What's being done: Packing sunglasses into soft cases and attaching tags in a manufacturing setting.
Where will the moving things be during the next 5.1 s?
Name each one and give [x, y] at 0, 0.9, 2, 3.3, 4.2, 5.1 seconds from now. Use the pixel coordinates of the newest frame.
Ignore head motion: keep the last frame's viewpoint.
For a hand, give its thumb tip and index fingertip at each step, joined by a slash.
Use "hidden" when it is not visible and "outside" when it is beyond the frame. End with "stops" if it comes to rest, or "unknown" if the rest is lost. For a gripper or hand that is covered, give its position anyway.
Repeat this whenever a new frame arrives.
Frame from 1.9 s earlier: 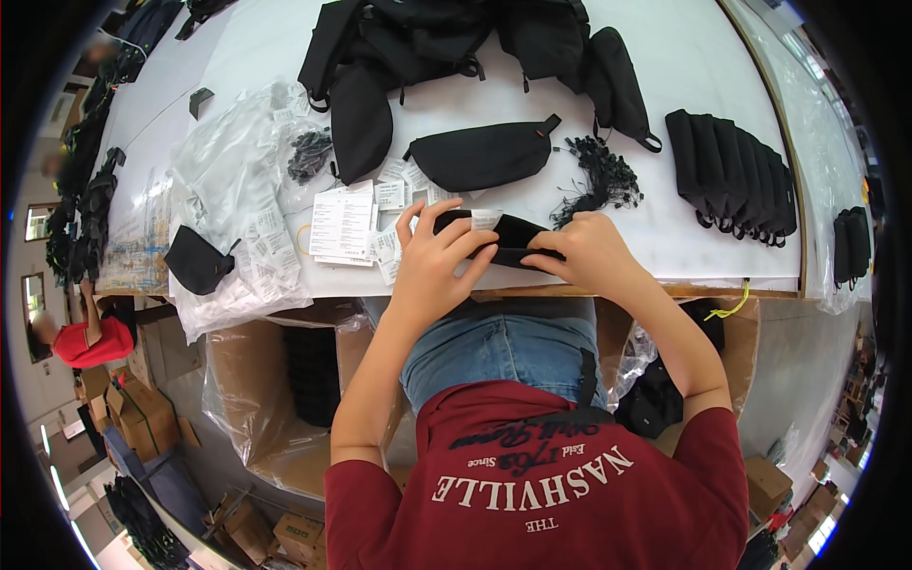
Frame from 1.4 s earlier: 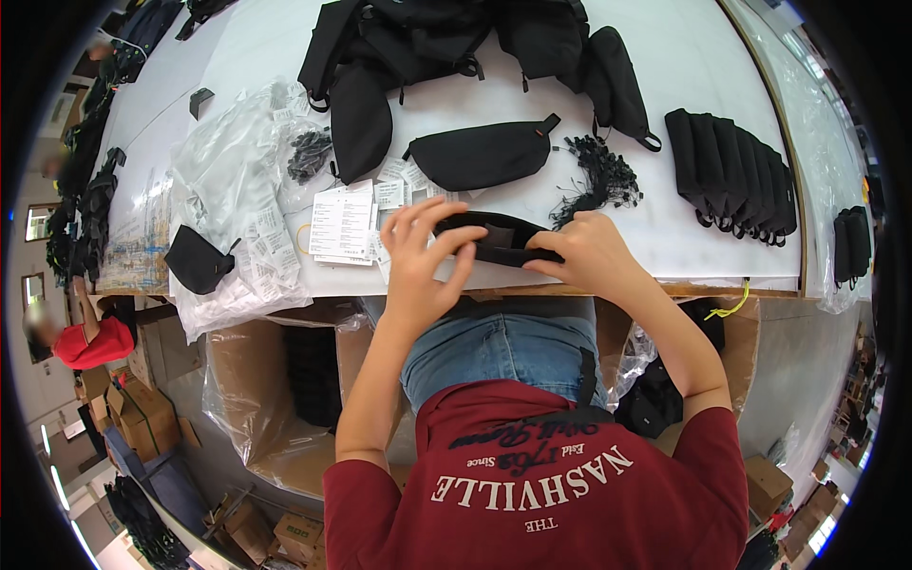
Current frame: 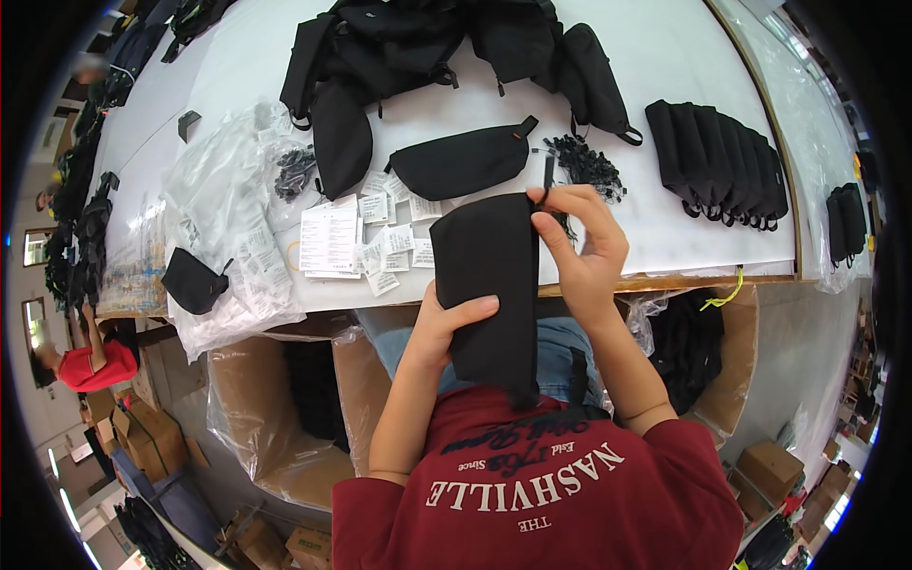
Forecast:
black zippered soft case: [489, 285] [481, 296] [427, 248] [449, 273] [475, 279] [566, 204]
left hand: [490, 300]/[489, 266] [484, 289]/[490, 261] [407, 222]/[433, 236] [409, 271]/[440, 247] [424, 300]/[417, 259] [564, 264]/[540, 172]
right hand: [531, 221]/[532, 196] [505, 289]/[514, 270] [475, 342]/[476, 332] [510, 298]/[471, 263] [556, 289]/[535, 260] [601, 262]/[597, 228]

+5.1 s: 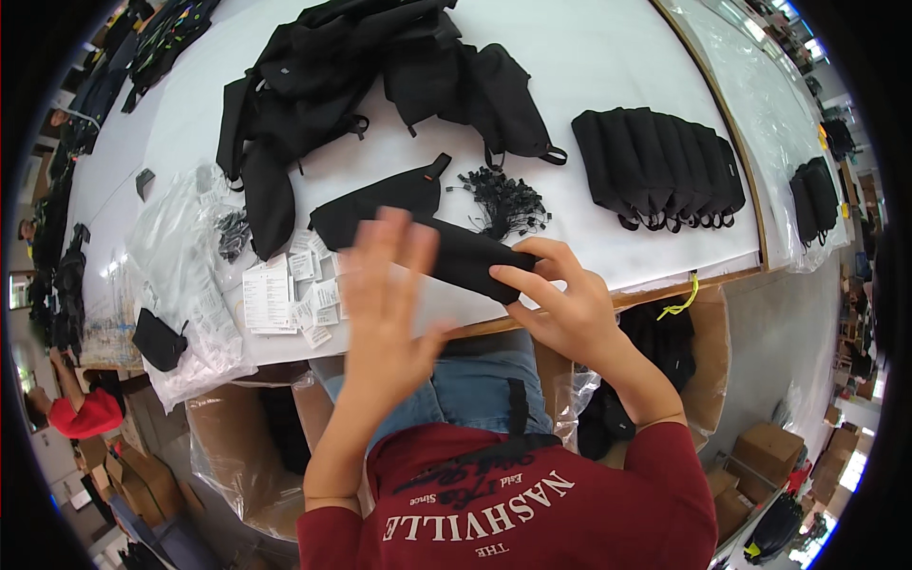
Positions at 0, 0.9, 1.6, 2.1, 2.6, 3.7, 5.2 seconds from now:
black zippered soft case: [459, 256] [754, 164] [730, 175] stops
black and white printed hang tag: [268, 295] [268, 295] [268, 295] [268, 295] [268, 292] [357, 312] [399, 355]
thin black tag string: hidden hidden hidden [554, 225] [586, 221] [545, 213] [426, 316]
left hand: [462, 316]/[423, 230] [278, 289]/[246, 268] [285, 299]/[260, 280] [263, 309]/[236, 297] [273, 303]/[238, 292] [404, 325]/[347, 280] [407, 317]/[414, 320]
right hand: [518, 302]/[501, 273] [757, 198]/[773, 195] [619, 224]/[622, 214] [565, 231]/[571, 226] [609, 235]/[616, 231] [559, 194]/[560, 196] [429, 325]/[433, 317]

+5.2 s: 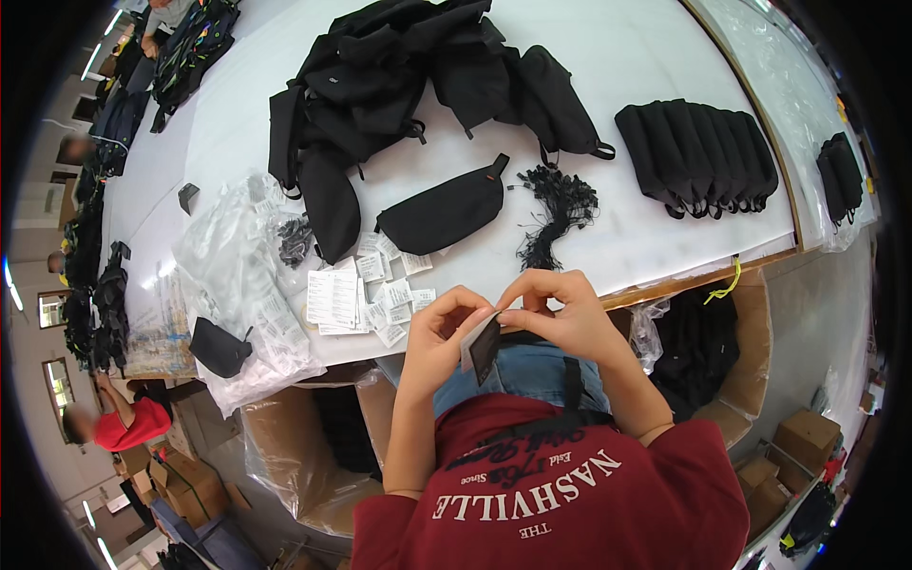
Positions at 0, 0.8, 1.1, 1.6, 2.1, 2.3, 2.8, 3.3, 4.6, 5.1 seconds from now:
black zippered soft case: [442, 211] [460, 199] [447, 194] [451, 224] [451, 225] [453, 230] [453, 230] [453, 230] [453, 230] [475, 289]
black and white printed hang tag: [483, 346] [507, 297] [504, 328] [503, 272] [504, 281] [500, 274] [493, 274] [499, 290] [516, 311] hidden
thin black tag string: [502, 309] [519, 303] [499, 308] [491, 269] [478, 270] [478, 275] [486, 294] [486, 292] hidden hidden
left hand: [483, 311]/[490, 313] [440, 221]/[464, 203] [442, 268]/[475, 246] [468, 283]/[458, 283] [455, 285]/[450, 279] [436, 282]/[432, 279] [480, 298]/[481, 300] [481, 297]/[482, 299] [492, 329]/[490, 324] [462, 300]/[469, 281]
right hand: [505, 317]/[507, 310] [520, 302]/[522, 304] [515, 321]/[517, 319] [508, 280]/[510, 275] [495, 281]/[499, 274] [513, 270]/[519, 262] [492, 281]/[498, 283] [489, 277]/[505, 293] [501, 246]/[498, 251] [504, 295]/[516, 289]

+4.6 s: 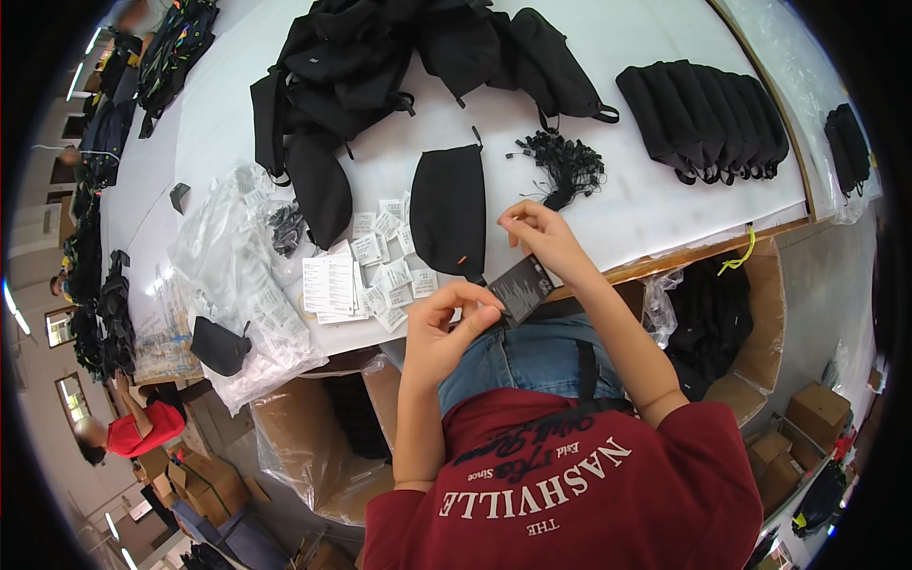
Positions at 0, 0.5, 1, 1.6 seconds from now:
black zippered soft case: [447, 208] [475, 266] [476, 275] [478, 287]
left hand: [495, 309]/[493, 303] [462, 278]/[468, 258] [477, 305]/[479, 286] [469, 332]/[485, 307]
right hand: [502, 218]/[499, 224] [506, 271]/[519, 264] [520, 272]/[530, 264] [504, 246]/[512, 240]

